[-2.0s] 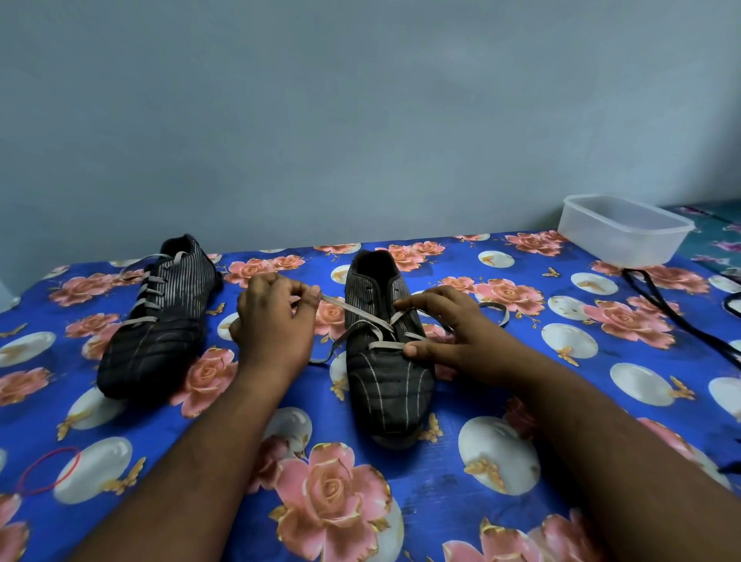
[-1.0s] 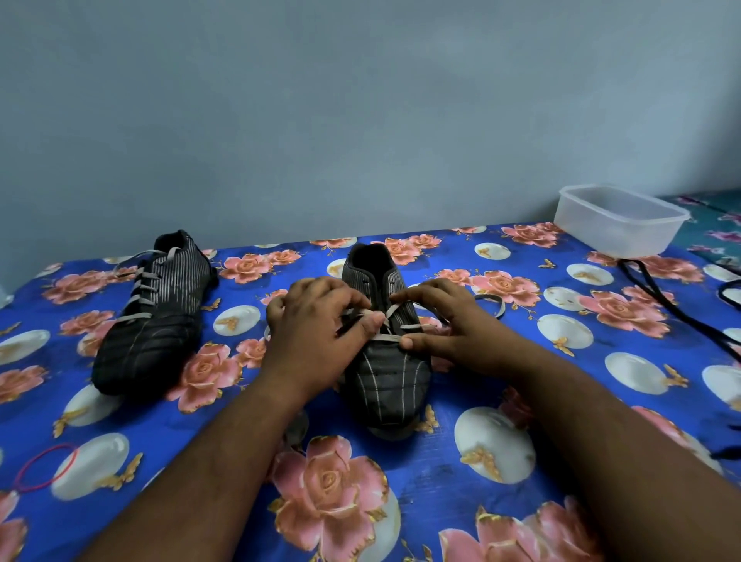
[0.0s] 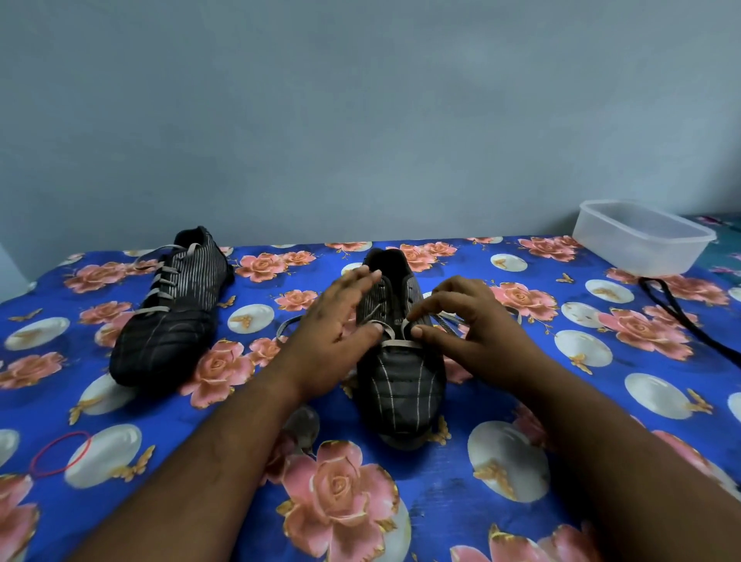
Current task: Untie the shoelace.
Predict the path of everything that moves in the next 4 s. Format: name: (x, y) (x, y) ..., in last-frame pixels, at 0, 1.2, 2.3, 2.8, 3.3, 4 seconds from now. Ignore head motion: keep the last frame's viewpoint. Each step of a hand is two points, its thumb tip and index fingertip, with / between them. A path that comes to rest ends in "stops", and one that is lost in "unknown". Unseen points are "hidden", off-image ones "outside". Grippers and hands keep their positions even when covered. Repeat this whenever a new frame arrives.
grey shoelace: (401, 333) (414, 327) (388, 336) (426, 312) (392, 334) (390, 328)
left hand: (380, 324)/(380, 272) (412, 379)/(383, 282) stops
right hand: (412, 329)/(408, 319) (438, 303)/(443, 314) (400, 330)/(397, 317) (474, 272)/(474, 274) (403, 328)/(404, 325) (395, 339)/(392, 327)

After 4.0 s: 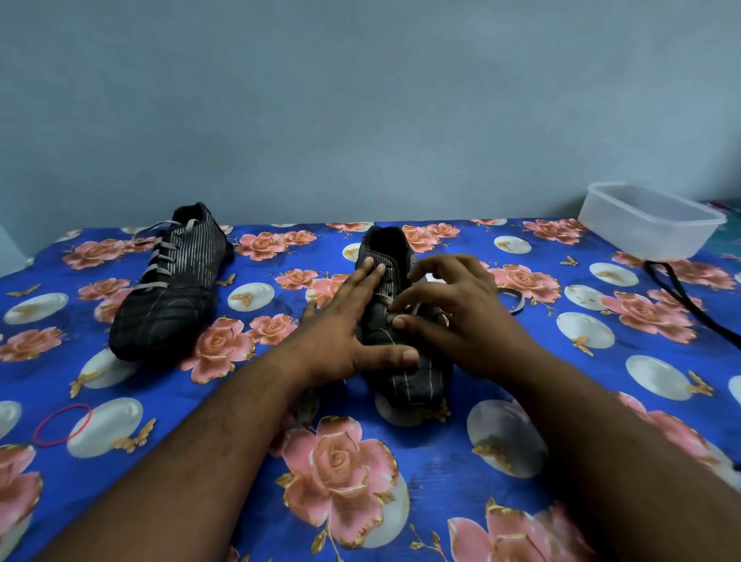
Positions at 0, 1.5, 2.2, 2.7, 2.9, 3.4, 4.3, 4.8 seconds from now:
grey shoelace: (391, 306) (401, 307) (458, 305) (469, 307) (477, 304) (466, 316) (463, 317) (456, 311)
left hand: (414, 357)/(386, 263) (414, 356)/(386, 262) (422, 351)/(405, 264) (425, 355)/(388, 261) (425, 355)/(382, 259) (423, 356)/(375, 260) stops
right hand: (396, 317)/(393, 306) (403, 311)/(398, 296) (435, 312)/(439, 295) (457, 273)/(462, 274) (498, 250)/(504, 253) (439, 308)/(443, 304) (448, 288)/(459, 287) (433, 322)/(437, 308)

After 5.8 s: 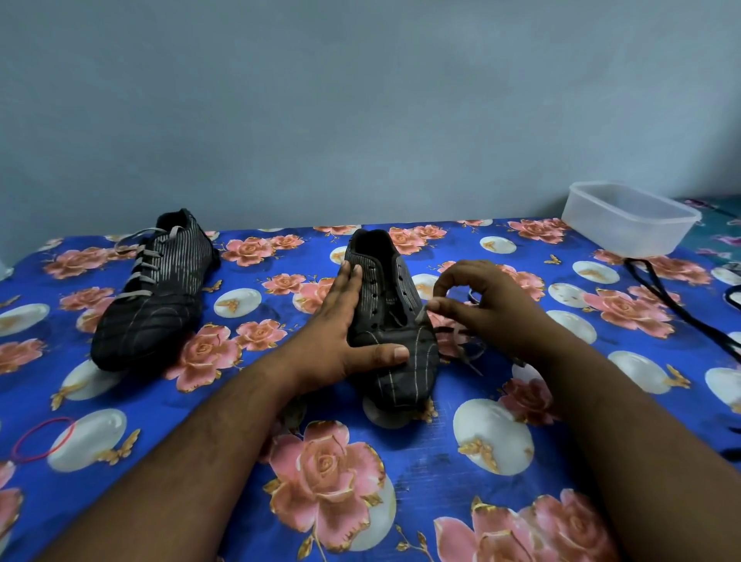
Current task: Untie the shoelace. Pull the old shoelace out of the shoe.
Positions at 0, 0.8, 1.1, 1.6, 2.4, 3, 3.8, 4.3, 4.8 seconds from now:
black striped shoe: (389, 322) (388, 321) (388, 321) (389, 321) (386, 320) (387, 318) (407, 255) (415, 241) (404, 233)
black striped shoe: (156, 291) (156, 291) (156, 291) (156, 291) (156, 291) (156, 291) (156, 291) (156, 291) (164, 267)
grey shoelace: (446, 326) (446, 330) (452, 328) (462, 341) (580, 308) stops
left hand: (403, 357)/(360, 264) (404, 357)/(360, 264) (408, 360)/(360, 264) (407, 358)/(361, 263) (407, 357)/(361, 261) (409, 356)/(359, 264) (435, 304)/(387, 244) (420, 301)/(375, 235) (198, 314)/(142, 258)
right hand: (427, 303)/(438, 302) (425, 310)/(427, 305) (435, 297)/(438, 300) (442, 291)/(438, 273) (442, 311)/(439, 288) (428, 305)/(414, 284) (444, 286)/(439, 280) (423, 293)/(423, 281) (356, 356)/(365, 342)

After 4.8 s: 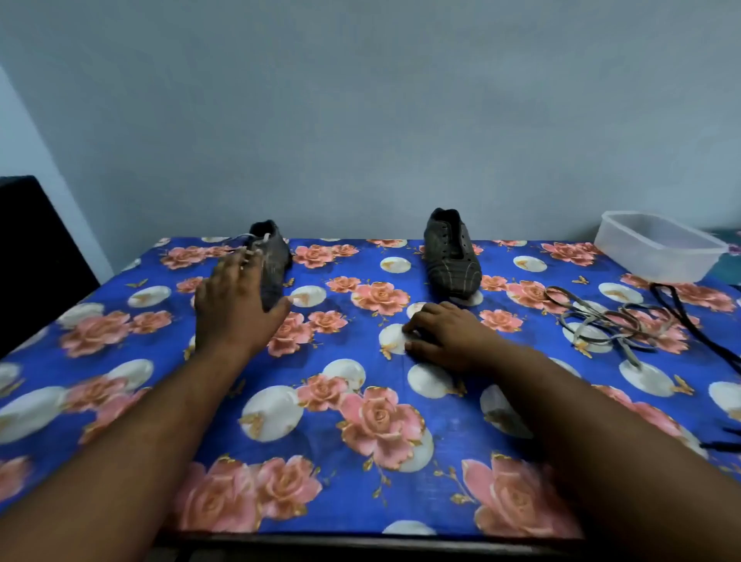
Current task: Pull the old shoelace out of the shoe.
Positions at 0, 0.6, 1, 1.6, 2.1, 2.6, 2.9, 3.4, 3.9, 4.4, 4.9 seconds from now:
black striped shoe: (265, 264) (303, 285) (400, 320) (399, 324) (400, 327) (407, 335) stops
grey shoelace: (249, 241) (249, 241) (249, 241) (249, 241) (249, 241) (249, 241) (249, 241) (401, 299) (401, 294) (404, 301) (407, 307)
left hand: (289, 300)/(253, 256) (322, 331)/(280, 294) (429, 375)/(378, 316) (394, 285)/(386, 290) (389, 288)/(379, 289) (393, 294)/(383, 292) (398, 297)/(390, 292) (375, 277)/(383, 280) (301, 239)/(308, 256) (338, 273)/(332, 272) (368, 290)/(370, 301)
right hand: (405, 343)/(411, 335) (375, 324)/(382, 306) (405, 294)/(416, 277) (406, 295)/(415, 275) (411, 284)/(412, 277) (413, 315)/(423, 293) (424, 313)/(431, 294) (414, 293)/(415, 282) (434, 279)/(432, 279) (478, 254)/(471, 264) (540, 250)/(548, 264)

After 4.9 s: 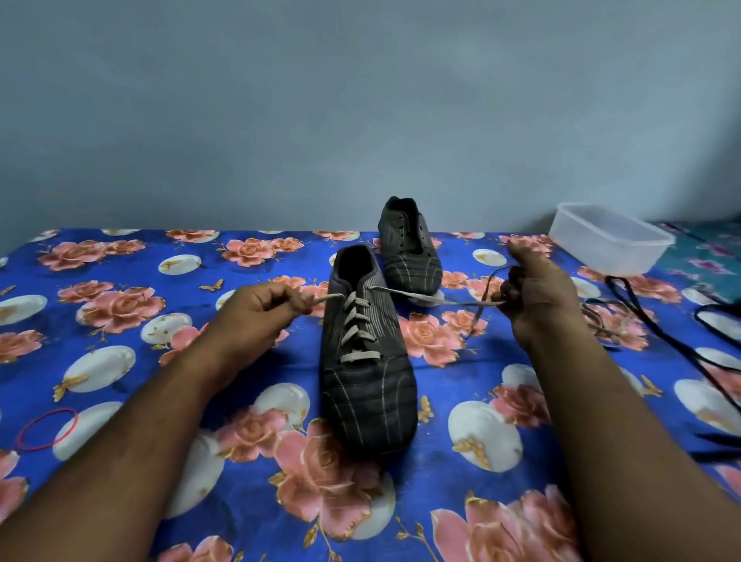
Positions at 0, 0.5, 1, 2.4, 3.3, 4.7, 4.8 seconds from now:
left hand: (310, 294)/(313, 308) (287, 285)/(268, 293) (346, 313)/(350, 271) stops
right hand: (505, 244)/(515, 259) (452, 267)/(462, 262) (360, 302)/(361, 293) (363, 304)/(366, 314) (392, 272)/(390, 290) (379, 281)/(386, 263) (362, 295)/(367, 290)

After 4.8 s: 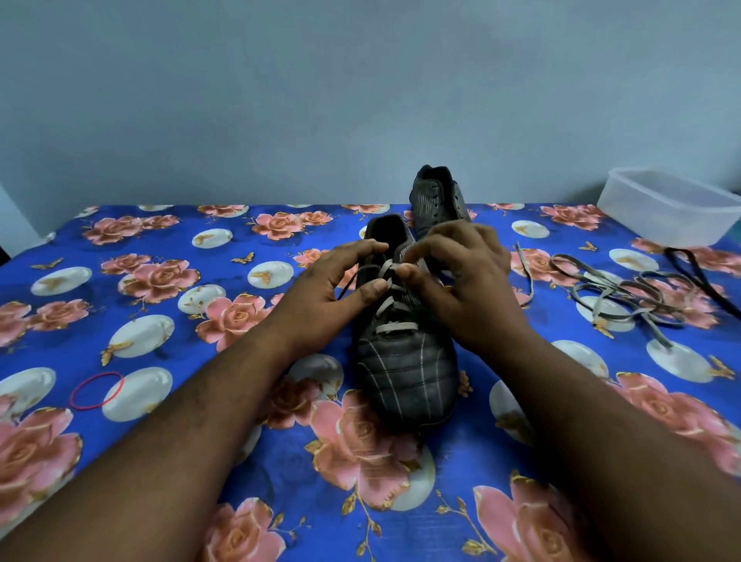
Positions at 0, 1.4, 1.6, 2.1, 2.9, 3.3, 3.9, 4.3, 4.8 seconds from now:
left hand: (383, 284)/(385, 246) (385, 285)/(386, 247) (380, 284)/(382, 247) (380, 277)/(380, 273) (383, 266)/(373, 283) (377, 257)/(377, 268) (380, 262)/(380, 264) (349, 287)/(331, 300) (362, 269)/(346, 290)
right hand: (400, 263)/(403, 259) (415, 251)/(418, 264) (487, 212)/(486, 240) (434, 261)/(411, 231) (398, 278)/(396, 242) (398, 280)/(397, 243) stops

